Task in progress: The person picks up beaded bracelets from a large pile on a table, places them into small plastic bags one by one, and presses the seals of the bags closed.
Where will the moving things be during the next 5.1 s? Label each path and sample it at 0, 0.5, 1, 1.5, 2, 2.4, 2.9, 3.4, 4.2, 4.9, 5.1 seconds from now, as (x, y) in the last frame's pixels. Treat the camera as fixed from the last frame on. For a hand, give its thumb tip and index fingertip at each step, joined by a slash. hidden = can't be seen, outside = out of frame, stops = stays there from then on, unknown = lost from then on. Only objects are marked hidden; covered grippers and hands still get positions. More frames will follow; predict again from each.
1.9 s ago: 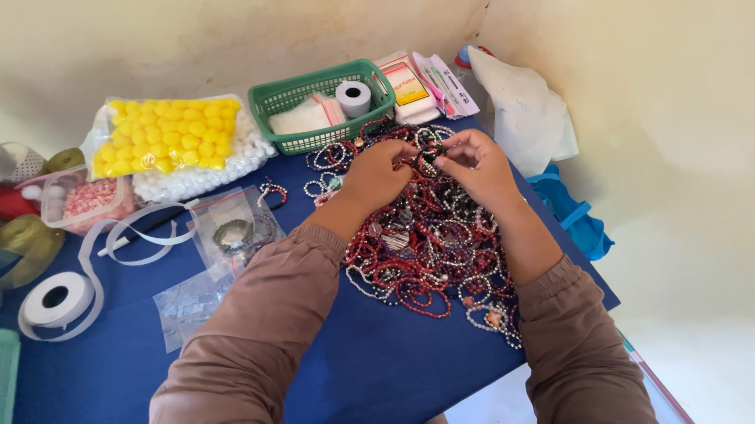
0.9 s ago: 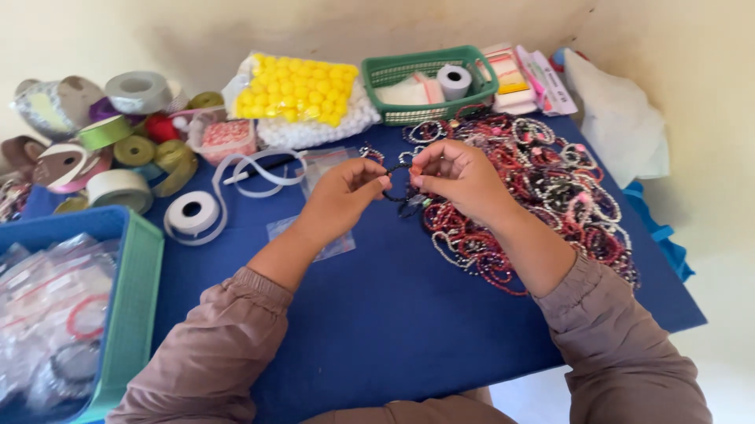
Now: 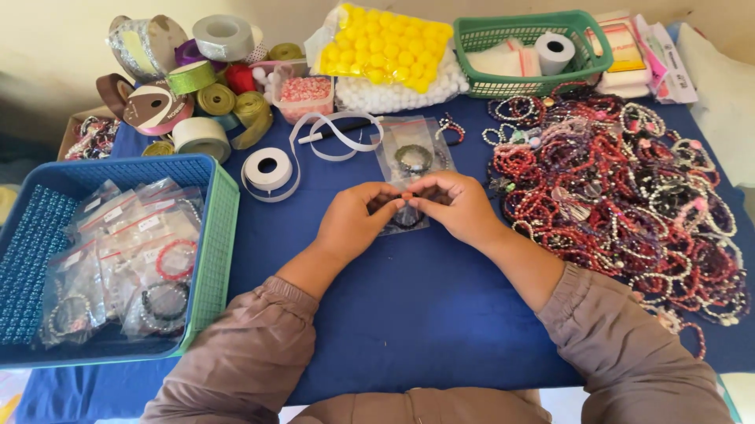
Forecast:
black beaded bracelet: (407, 211) (402, 207) (406, 204) (404, 192) (410, 193) (430, 180) (431, 179) (426, 184) (409, 199) (402, 203) (400, 207)
small clear zip bag: (399, 219) (399, 219) (399, 219) (399, 219) (399, 219) (396, 211) (396, 209) (393, 200) (393, 201) stops
left hand: (402, 204)/(402, 195) (395, 194)/(399, 190) (398, 201)/(403, 188) (395, 204)/(397, 189) (395, 213)/(395, 179) (423, 244)/(405, 175) (421, 240)/(403, 179) (417, 225)/(394, 166) (416, 221)/(399, 167) stops
right hand: (413, 202)/(410, 192) (410, 204)/(406, 185) (414, 196)/(406, 186) (413, 204)/(407, 177) (428, 180)/(417, 173) (448, 162)/(436, 161) (449, 161)/(438, 161) (451, 164)/(439, 165) (423, 186)/(413, 179) (419, 192)/(411, 187) (410, 205)/(404, 194)

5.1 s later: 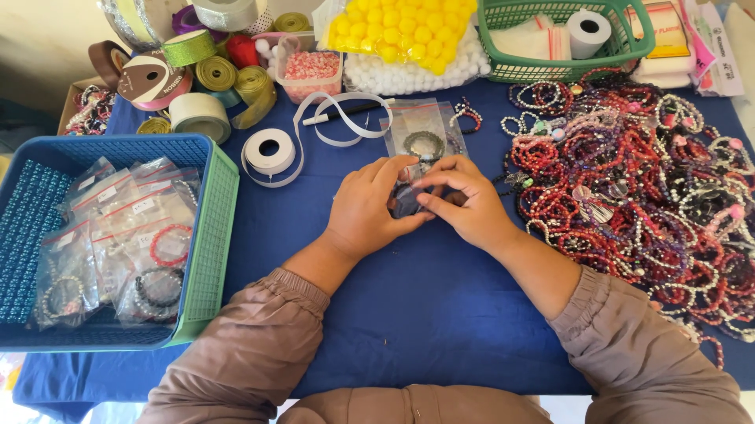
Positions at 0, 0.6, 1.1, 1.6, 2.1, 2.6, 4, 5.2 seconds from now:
black beaded bracelet: (412, 201) (424, 209) (418, 210) (405, 225) (402, 228) (408, 223) (417, 224) (424, 229)
small clear zip bag: (407, 200) (420, 220) (418, 216) (409, 227) (404, 232) (409, 224) (417, 226) (423, 232)
left hand: (427, 215)/(413, 159) (414, 195)/(424, 183) (409, 191)/(411, 177) (415, 196)/(415, 189) (416, 194)/(418, 192) (412, 193)/(412, 188) (414, 196)/(415, 192) (416, 197)/(417, 195)
right hand: (422, 199)/(416, 187) (438, 180)/(431, 176) (438, 181)/(435, 178) (432, 189)/(427, 187) (427, 192)/(428, 192) (434, 189)/(435, 186) (430, 192)/(430, 191) (428, 196)/(428, 195)

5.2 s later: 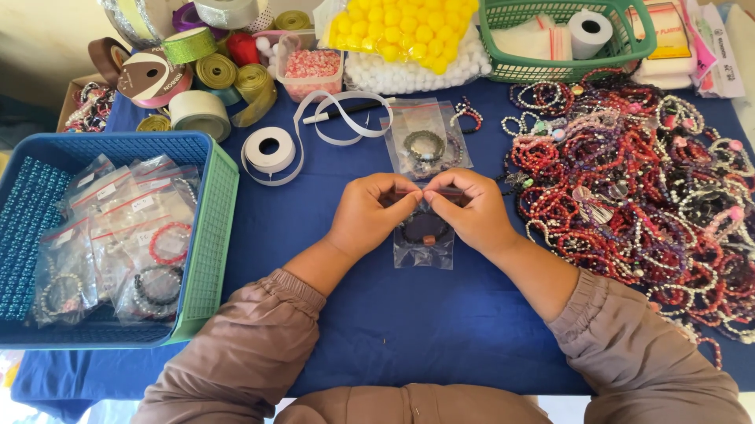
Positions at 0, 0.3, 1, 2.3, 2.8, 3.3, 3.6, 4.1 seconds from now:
black beaded bracelet: (425, 228) (426, 227) (430, 230) (422, 219) (420, 221) (411, 222) (405, 214) (411, 212)
small clear zip bag: (423, 231) (424, 231) (428, 233) (421, 221) (419, 223) (413, 223) (408, 215) (412, 212)
left hand: (417, 196)/(419, 194) (417, 195)/(418, 192) (417, 196)/(418, 195) (416, 195)/(414, 181) (415, 193)/(415, 188) (416, 194)/(416, 193) (407, 185)/(412, 181) (404, 180)/(412, 173)
right hand: (430, 195)/(429, 195) (432, 194)/(431, 193) (429, 196)/(429, 195) (431, 190)/(428, 188) (427, 193)/(426, 190) (425, 193)/(419, 190) (432, 185)/(418, 181) (438, 179)/(425, 175)

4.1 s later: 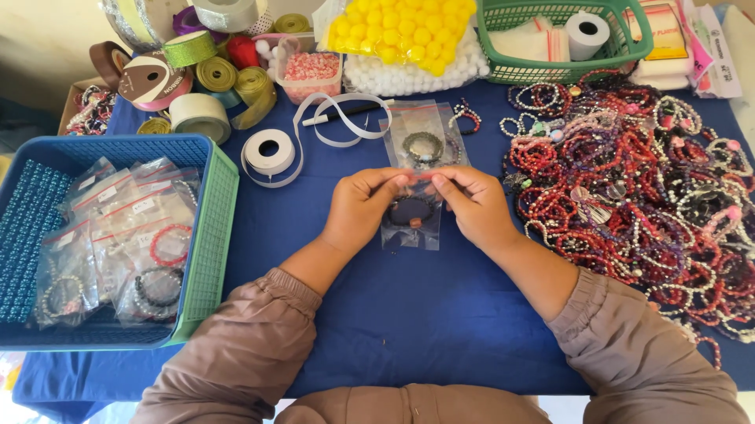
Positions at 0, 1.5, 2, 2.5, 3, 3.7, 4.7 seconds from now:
black beaded bracelet: (410, 212) (418, 206) (412, 187) (418, 173) (444, 143) (461, 146) (469, 148)
small clear zip bag: (412, 212) (418, 204) (408, 180) (417, 159) (442, 127) (452, 132) (463, 131)
bagged olive green bracelet: (422, 146) (422, 146) (422, 146) (422, 146) (422, 146) (425, 153) (436, 152)
left hand: (403, 181)/(412, 173) (413, 191)/(419, 191) (397, 175)/(404, 163) (398, 183)/(367, 124) (423, 175)/(408, 126) (424, 190)/(406, 135) (426, 196)/(430, 140)
right hand: (437, 180)/(424, 175) (432, 186)/(425, 181) (432, 186)/(434, 179) (435, 182)/(433, 161) (466, 150)/(463, 127) (472, 160)/(474, 129) (443, 189)/(447, 145)

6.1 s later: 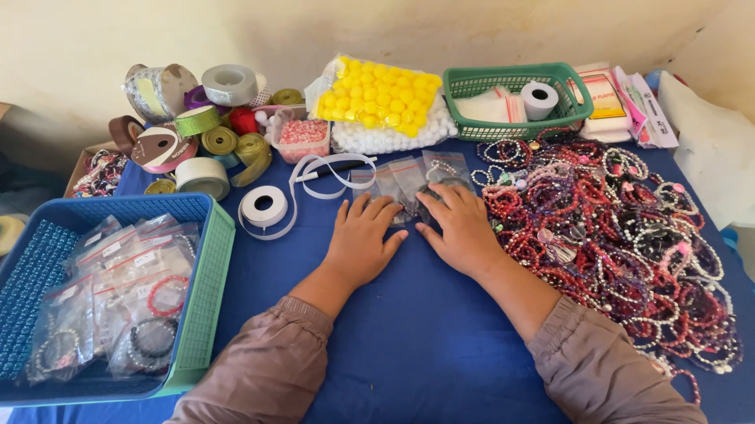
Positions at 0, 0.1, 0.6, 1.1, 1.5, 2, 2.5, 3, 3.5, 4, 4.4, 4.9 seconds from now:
small clear zip bag: hidden hidden hidden hidden hidden hidden hidden hidden (497, 115) (496, 117) (502, 115) (493, 136)
bagged olive green bracelet: (415, 192) (415, 192) (416, 191) (432, 199) (426, 208) stops
bagged white bead bracelet: (369, 188) (370, 188) (374, 187) (385, 184) hidden hidden hidden hidden hidden hidden hidden hidden
left hand: (404, 237)/(399, 207) (404, 236)/(401, 206) (408, 234)/(399, 207) (422, 240)/(420, 209) (469, 195)/(462, 193) (484, 117)/(489, 112) (498, 121)/(495, 115) (493, 117)/(488, 111) (486, 113)/(484, 111) (488, 113)/(489, 113) (502, 97)/(502, 97) (483, 113)/(481, 113)
right hand: (419, 229)/(420, 195) (417, 231)/(417, 192) (418, 236)/(418, 198) (459, 211)/(461, 179) (498, 179)/(503, 168) (524, 119)/(527, 115) (501, 123)/(506, 105) (503, 111)/(506, 111) (509, 112)/(509, 104) (502, 115)/(508, 110) (517, 109)/(518, 109) (516, 127)/(512, 126)

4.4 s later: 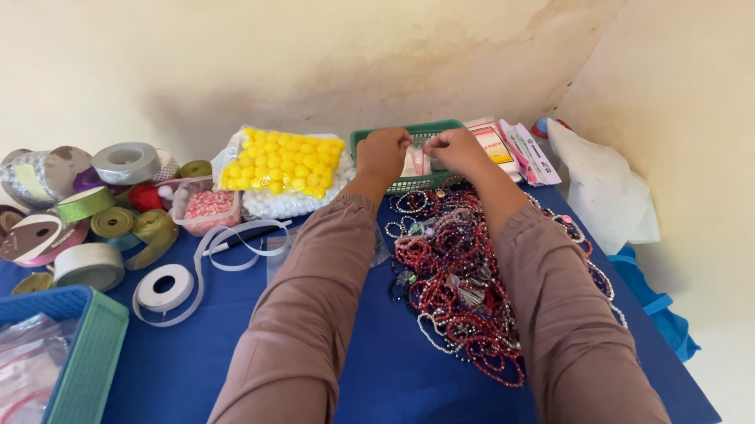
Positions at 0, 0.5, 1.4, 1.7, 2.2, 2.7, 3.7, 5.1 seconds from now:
small clear zip bag: (413, 158) (396, 182) (316, 323) (308, 318) (303, 318) (303, 318) (304, 320) (295, 312)
left hand: (408, 143)/(408, 142) (380, 163)/(380, 163) (316, 325)/(312, 314) (321, 312)/(318, 306) (321, 307)/(310, 301) (318, 304)/(311, 294) (317, 305)/(318, 295) (316, 316)/(314, 278)
right hand: (426, 152)/(428, 151) (417, 172)/(415, 171) (338, 297)/(334, 301) (338, 298)/(335, 297) (331, 304)/(328, 301) (323, 308)/(327, 304) stops

